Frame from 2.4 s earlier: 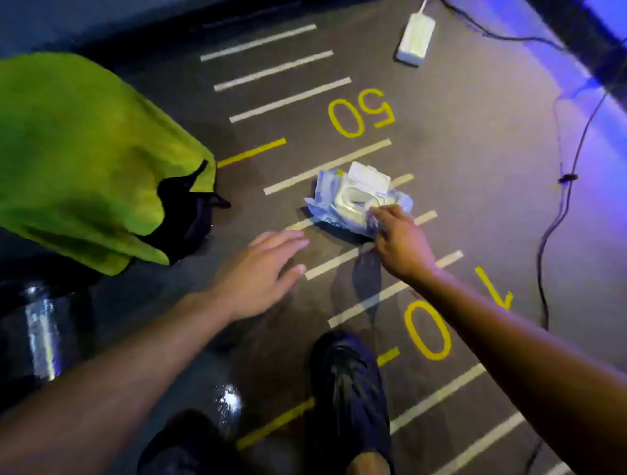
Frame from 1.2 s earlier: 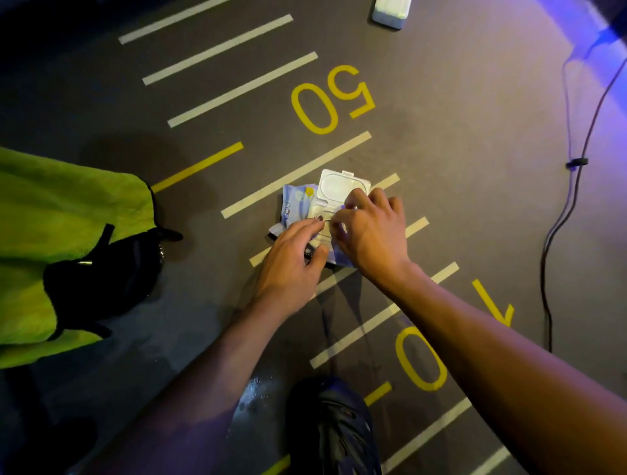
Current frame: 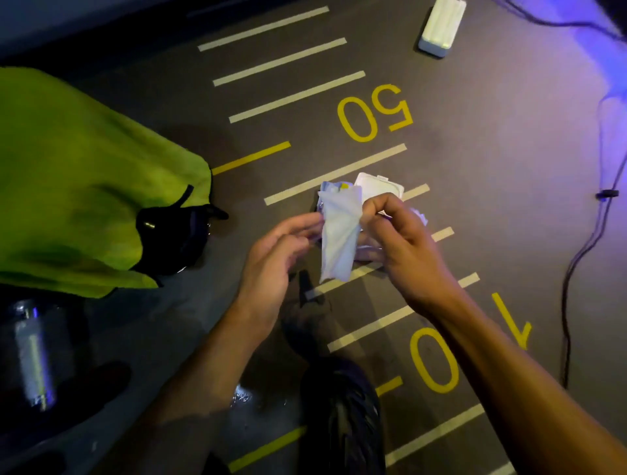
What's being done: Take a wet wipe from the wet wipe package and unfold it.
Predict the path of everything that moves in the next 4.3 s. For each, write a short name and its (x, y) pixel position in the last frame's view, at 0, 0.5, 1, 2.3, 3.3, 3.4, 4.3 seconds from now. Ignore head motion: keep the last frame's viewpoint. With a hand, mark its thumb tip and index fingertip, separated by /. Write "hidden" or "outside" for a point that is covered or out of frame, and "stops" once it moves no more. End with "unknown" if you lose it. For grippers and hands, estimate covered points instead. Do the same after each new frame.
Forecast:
white wet wipe: (340, 231) (240, 355) hidden outside outside outside outside
left hand: (306, 239)/(322, 221) (235, 359)/(228, 356) unknown
right hand: (366, 215)/(361, 223) (266, 342)/(264, 349) unknown

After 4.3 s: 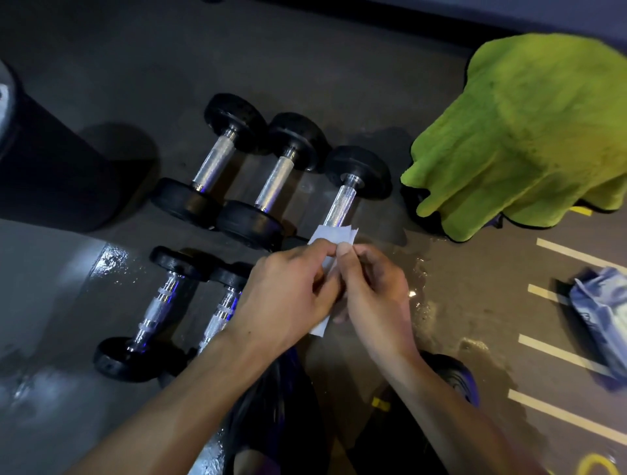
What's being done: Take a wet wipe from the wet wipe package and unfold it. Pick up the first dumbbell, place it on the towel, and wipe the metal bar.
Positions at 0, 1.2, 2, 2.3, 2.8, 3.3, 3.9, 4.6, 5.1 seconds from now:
white wet wipe: (330, 257) (355, 272) (377, 273) (418, 249) (398, 237) (463, 210) outside outside outside
black dumbbell with chrome bar: (339, 209) (339, 209) (339, 209) (339, 209) (341, 215) (387, 166) outside outside hidden
left hand: (341, 266)/(340, 255) (345, 265)/(335, 284) (340, 252)/(367, 271) (339, 176)/(347, 175) (356, 186)/(354, 199) (400, 115)/(393, 141) outside outside unknown
right hand: (346, 244)/(334, 267) (369, 264)/(360, 252) (397, 264)/(379, 249) (428, 234)/(415, 240) (415, 224)/(397, 238) (488, 201)/(469, 226) outside outside outside

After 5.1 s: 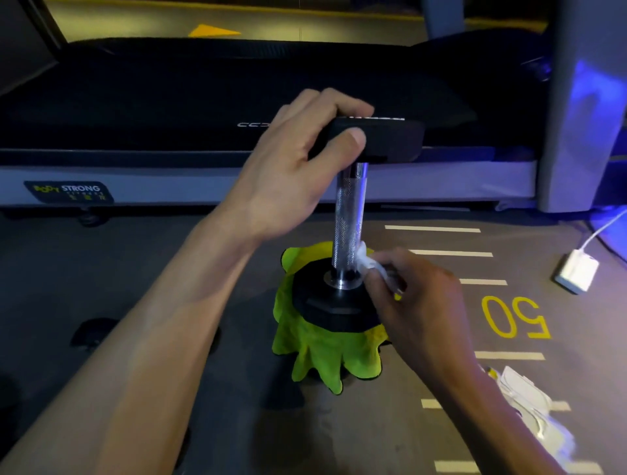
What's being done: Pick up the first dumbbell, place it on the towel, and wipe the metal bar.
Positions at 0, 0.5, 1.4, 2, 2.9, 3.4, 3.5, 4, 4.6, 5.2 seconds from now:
white wet wipe: (368, 263) (303, 278) (335, 268) (336, 248) (342, 205) (345, 196) (346, 180) (348, 202) (346, 212) (312, 275)
black dumbbell with chrome bar: (349, 221) (348, 222) (344, 216) (346, 209) stops
left hand: (356, 130)/(370, 114) (364, 133)/(379, 116) (360, 120)/(371, 109) (360, 118)/(370, 109) (360, 114)/(371, 106) (353, 114)/(370, 110) (351, 113)/(371, 110) (349, 113)/(367, 107) (349, 113)/(366, 109) (354, 115)/(370, 110)
right hand: (369, 269)/(363, 272) (316, 285)/(302, 294) (341, 277)/(326, 276) (349, 255)/(332, 251) (355, 218)/(343, 211) (365, 210)/(351, 196) (365, 191)/(357, 180) (362, 224)/(347, 204) (365, 228)/(346, 208) (323, 263)/(307, 273)

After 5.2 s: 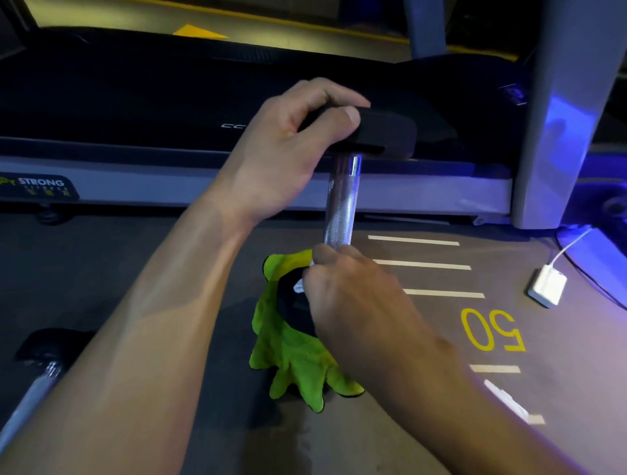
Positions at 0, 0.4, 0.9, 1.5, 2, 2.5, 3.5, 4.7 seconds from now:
white wet wipe: (300, 285) (329, 290) (340, 293) (336, 280) (331, 265) (342, 206) (342, 186) (319, 288)
right hand: (312, 271)/(294, 282) (350, 303)/(329, 322) (349, 286)/(340, 302) (335, 289)/(332, 292) (339, 268)/(330, 272) (355, 220)/(343, 214) (364, 206)/(348, 174) (327, 297)/(312, 310)

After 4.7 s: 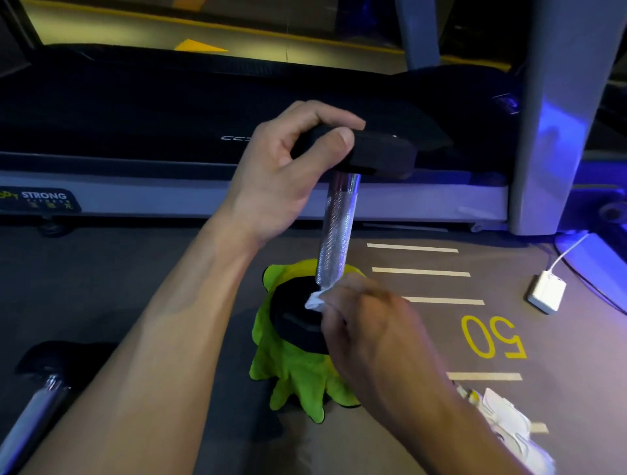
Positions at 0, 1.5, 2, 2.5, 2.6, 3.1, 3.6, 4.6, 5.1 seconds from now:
white wet wipe: (317, 299) (310, 254) (301, 214) (312, 219) (308, 217) (334, 211) (323, 268) (267, 305) (254, 310)
black dumbbell with chrome bar: (337, 232) (304, 227) (301, 237) (302, 235) (304, 238) (306, 242) (298, 238) (302, 245) (299, 246)
left hand: (347, 132)/(360, 127) (278, 125)/(304, 121) (277, 133)/(304, 129) (264, 135)/(296, 126) (266, 136)/(299, 128) (313, 146)/(301, 134) (296, 140)/(289, 131) (306, 151)/(295, 135) (303, 151)/(293, 137)
right hand: (326, 308)/(311, 321) (334, 269)/(309, 255) (314, 227)/(303, 208) (321, 231)/(313, 208) (323, 215)/(316, 198) (348, 213)/(340, 205) (338, 272)/(326, 269) (284, 324)/(265, 330) (247, 308)/(252, 316)

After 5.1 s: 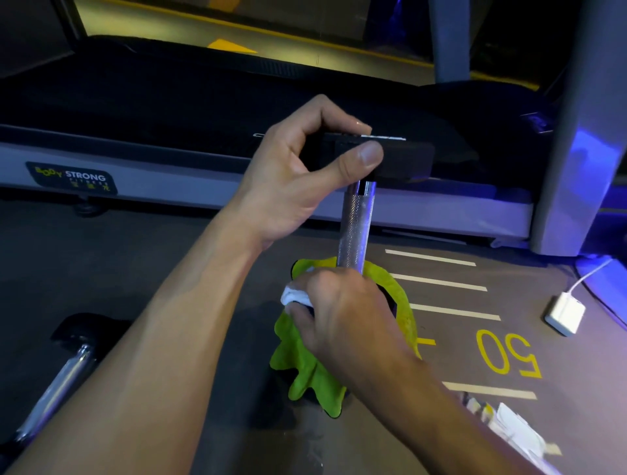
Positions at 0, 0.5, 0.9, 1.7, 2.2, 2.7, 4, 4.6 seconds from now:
white wet wipe: (296, 296) (359, 265) (346, 290) (350, 203) (351, 226) (347, 199) (360, 298) (386, 287)
left hand: (370, 147)/(359, 134) (369, 148)/(358, 135) (368, 145)/(358, 135) (365, 137)/(355, 129) (359, 134)/(350, 128) (365, 135)/(356, 128) (367, 137)/(358, 129) (366, 142)/(357, 131)
right hand: (291, 293)/(293, 301) (374, 252)/(356, 245) (352, 295)/(337, 297) (363, 209)/(352, 197) (365, 250)/(352, 225) (368, 205)/(358, 189) (379, 304)/(347, 300) (404, 273)/(379, 279)

